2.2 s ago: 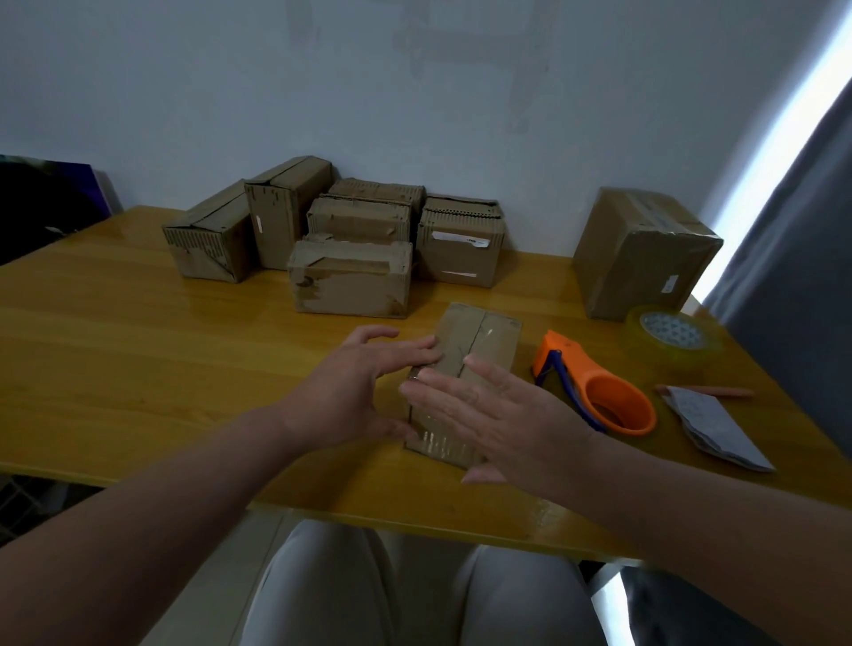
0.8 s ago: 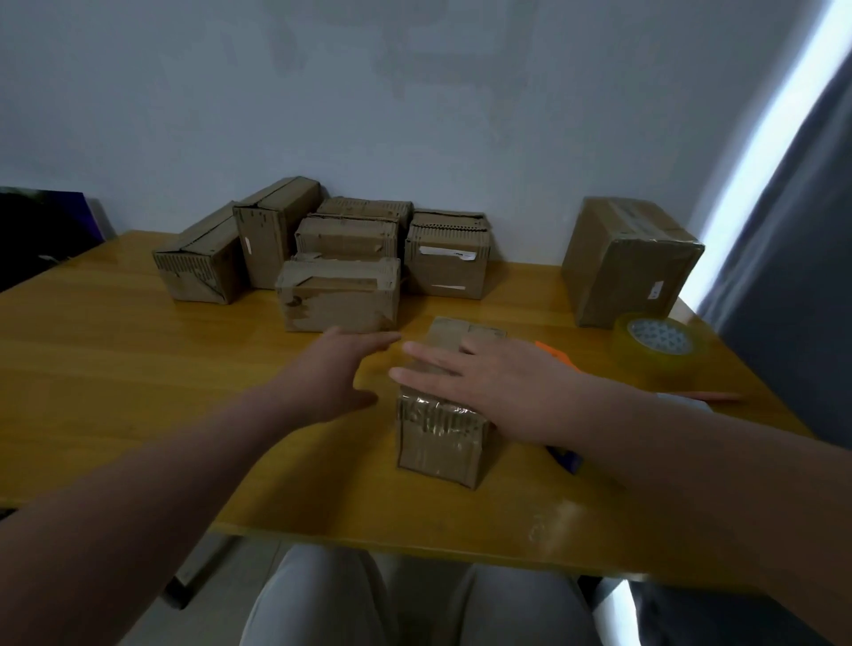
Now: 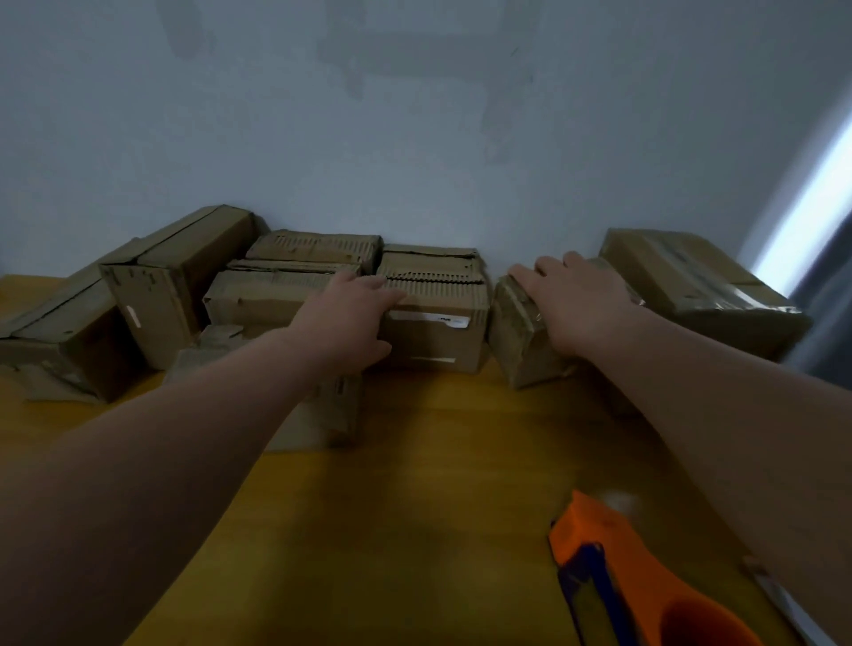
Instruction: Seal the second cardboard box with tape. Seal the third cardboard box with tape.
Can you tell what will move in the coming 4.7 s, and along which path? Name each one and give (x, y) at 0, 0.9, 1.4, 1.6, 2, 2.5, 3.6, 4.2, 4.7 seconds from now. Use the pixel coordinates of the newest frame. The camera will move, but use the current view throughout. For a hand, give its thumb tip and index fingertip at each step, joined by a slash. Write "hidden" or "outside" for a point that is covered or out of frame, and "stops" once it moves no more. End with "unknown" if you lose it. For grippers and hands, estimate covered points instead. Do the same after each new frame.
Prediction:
small taped cardboard box: (546, 326) (552, 289) (560, 314) stops
ribbed cardboard box with torn white label: (426, 320) (444, 336) (439, 608) outside outside outside hidden hidden hidden
orange and blue tape dispenser: (632, 586) (632, 586) (632, 586) (635, 630) (640, 598) (692, 490) (557, 644) outside outside
left hand: (392, 340)/(408, 279) (419, 338)/(424, 296) (386, 573)/(390, 497) outside outside/(440, 571) outside/(432, 534) (263, 585)/(281, 597) (283, 572)/(293, 606) (320, 591)/(340, 633)
right hand: (545, 318)/(514, 264) (531, 316)/(516, 254) (611, 529)/(631, 511) outside/(637, 600) (688, 579)/(674, 538) (744, 577)/(797, 429) outside/(567, 587) outside/(646, 585) outside/(644, 576)

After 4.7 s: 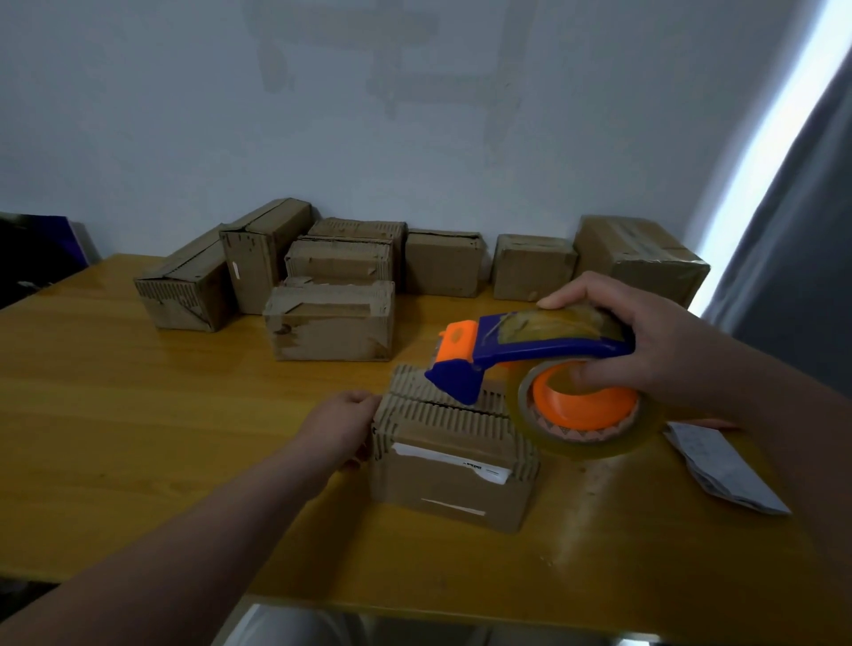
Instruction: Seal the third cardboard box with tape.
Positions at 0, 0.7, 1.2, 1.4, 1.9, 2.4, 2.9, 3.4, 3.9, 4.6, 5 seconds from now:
ribbed cardboard box with torn white label: (454, 449) (457, 447) (464, 449) (463, 449) (467, 453) (473, 456) (437, 432) (437, 430) (430, 430) (445, 419) (442, 415)
orange and blue tape dispenser: (551, 373) (546, 369) (542, 371) (539, 371) (627, 409) (606, 430) (563, 433) (609, 454) (583, 429) (593, 413) (569, 421)
left hand: (383, 393)/(394, 418) (441, 425)/(426, 372) (470, 436)/(477, 385) (463, 437)/(471, 390) (470, 437)/(463, 375) (484, 442)/(435, 356) (513, 449)/(501, 380) (498, 446)/(491, 368) (496, 440)/(493, 368) (465, 439)/(497, 370) (492, 420)/(479, 351)
right hand: (554, 375)/(534, 308) (554, 375)/(541, 308) (551, 373)/(536, 306) (539, 372)/(534, 302) (639, 410)/(616, 343) (639, 457)/(625, 381) (584, 455)/(592, 385) (653, 496)/(633, 411) (604, 435)/(574, 387) (604, 420)/(623, 365) (581, 430)/(603, 385)

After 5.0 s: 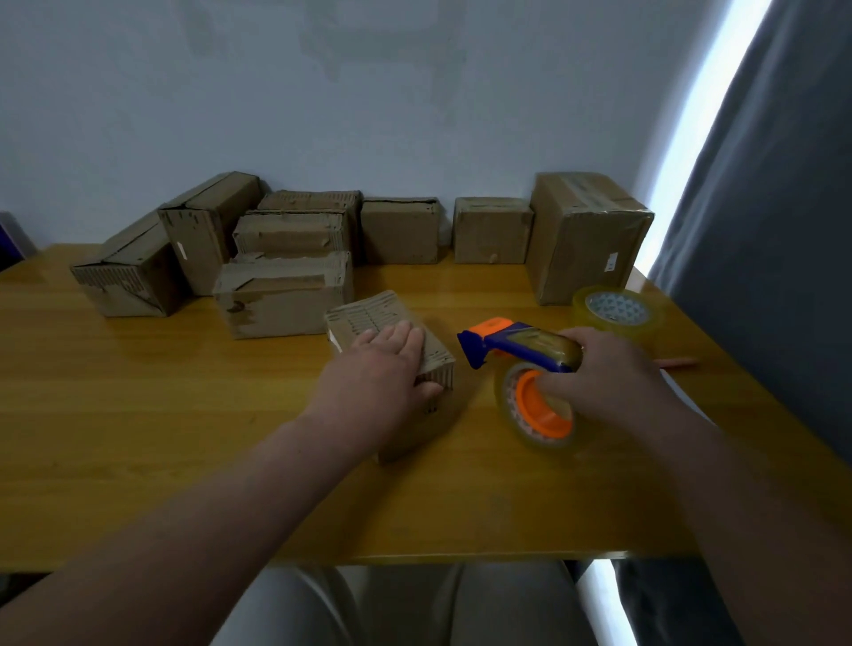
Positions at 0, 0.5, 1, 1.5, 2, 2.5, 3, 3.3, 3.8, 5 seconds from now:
orange and blue tape dispenser: (528, 374) (536, 352) (503, 346) (535, 377) (517, 383) (515, 394) (511, 398) (499, 402) (561, 414) (538, 391)
left hand: (442, 374)/(428, 309) (418, 374)/(432, 314) (406, 325)/(413, 330) (324, 348)/(323, 360) (328, 358)/(323, 382) (340, 401)/(340, 421) (377, 417)/(339, 328) (384, 394)/(410, 317) (388, 395)/(411, 324) (375, 346)/(395, 329)
right hand: (530, 376)/(550, 333) (546, 373)/(557, 312) (520, 375)/(519, 289) (554, 396)/(513, 307) (537, 398)/(499, 315) (536, 420)/(505, 327) (530, 426)/(507, 331) (514, 430)/(491, 333) (573, 431)/(531, 348) (538, 404)/(522, 338)

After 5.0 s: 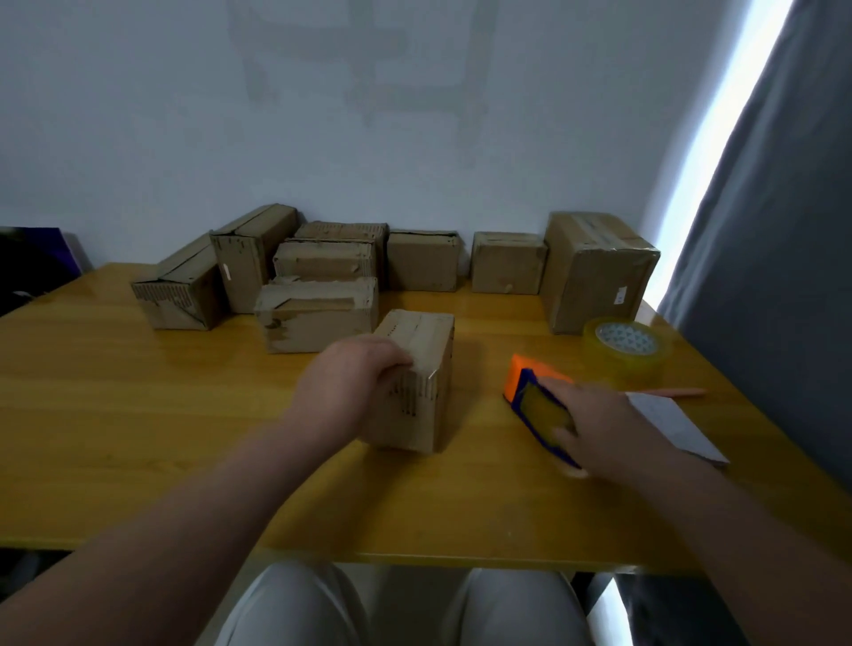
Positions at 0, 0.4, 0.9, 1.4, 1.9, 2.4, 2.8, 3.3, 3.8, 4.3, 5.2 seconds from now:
ribbed cardboard box with torn white label: (410, 380) (408, 396) (442, 401) (443, 400) (422, 418) (421, 419) (423, 381) (427, 395) stops
orange and blue tape dispenser: (549, 406) (569, 393) stops
left hand: (403, 360)/(421, 346) (430, 308)/(441, 318) (461, 357)/(465, 339) (458, 352)/(472, 341) (437, 351)/(422, 312) (427, 351)/(434, 315) (417, 356)/(418, 308) (414, 424)/(416, 397) (406, 432)/(410, 369) (396, 461)/(406, 365) (406, 451)/(409, 363)
right hand: (549, 423)/(535, 361) (490, 352)/(484, 319) (485, 336)/(479, 330) (486, 324)/(485, 350) (476, 327)/(478, 347) (453, 338)/(445, 314) (452, 329)/(439, 295) (439, 433)/(423, 420) (438, 453)/(414, 353) (452, 488)/(402, 423) (447, 472)/(403, 420)

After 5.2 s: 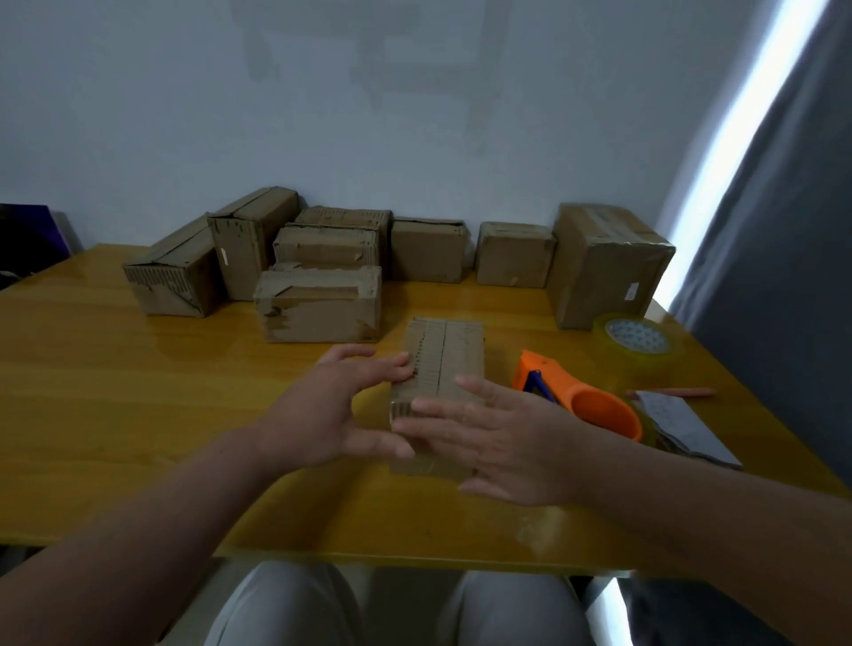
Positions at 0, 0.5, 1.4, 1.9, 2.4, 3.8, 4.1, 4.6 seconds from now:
orange and blue tape dispenser: (578, 400) (561, 404) (548, 394) (569, 372) (546, 354) (562, 413) (560, 418) (557, 427)
left hand: (417, 452)/(418, 357) (498, 390)/(439, 325) (461, 424)/(469, 348) (420, 396)/(462, 346) (450, 334)/(459, 345) (377, 380)/(375, 406) (364, 397)/(373, 408) (408, 417)/(383, 322)
right hand: (457, 472)/(411, 418) (557, 419)/(561, 368) (548, 398)/(561, 355) (579, 404)/(581, 336) (571, 401)/(550, 303) (583, 438)/(540, 356) (580, 448)/(545, 360) (568, 463)/(547, 370)

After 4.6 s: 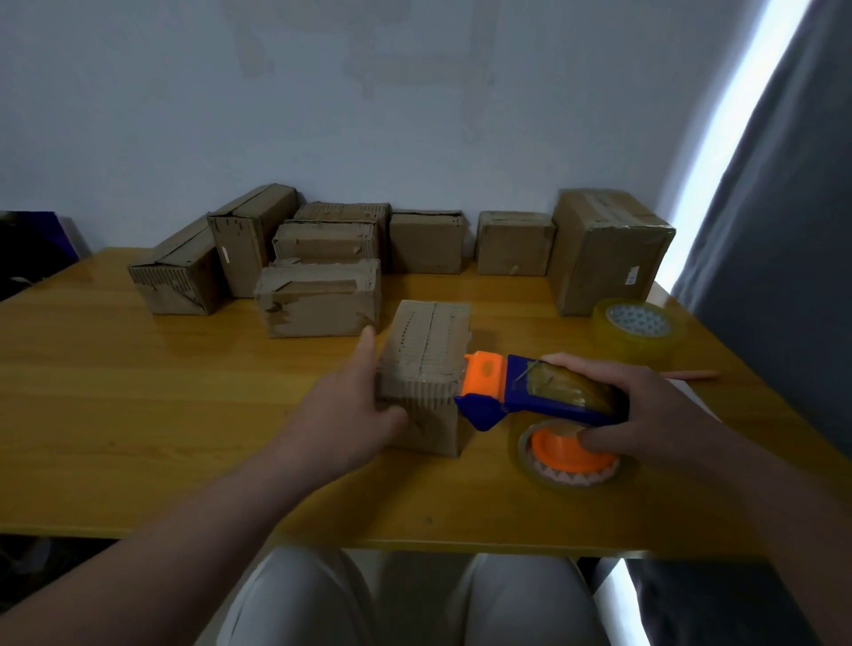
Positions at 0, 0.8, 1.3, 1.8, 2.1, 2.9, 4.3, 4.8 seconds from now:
ribbed cardboard box with torn white label: (425, 377) (433, 376) (430, 375) (424, 372) (404, 359) (415, 406) stops
orange and blue tape dispenser: (551, 410) (574, 440) (567, 442) (570, 363) (555, 399) (582, 383) stops
left hand: (405, 404)/(377, 311) (446, 392)/(477, 327) (443, 386)/(476, 327) (428, 380)/(450, 348) (402, 292)/(420, 286) (467, 374)/(466, 319) (465, 392)/(451, 366) (422, 343)/(423, 334)
right hand: (564, 445)/(541, 353) (578, 450)/(539, 375) (559, 431)/(524, 397) (562, 364)/(569, 304) (548, 408)/(530, 350) (504, 376)/(484, 330) (447, 306)/(457, 356) (435, 303)/(438, 342)

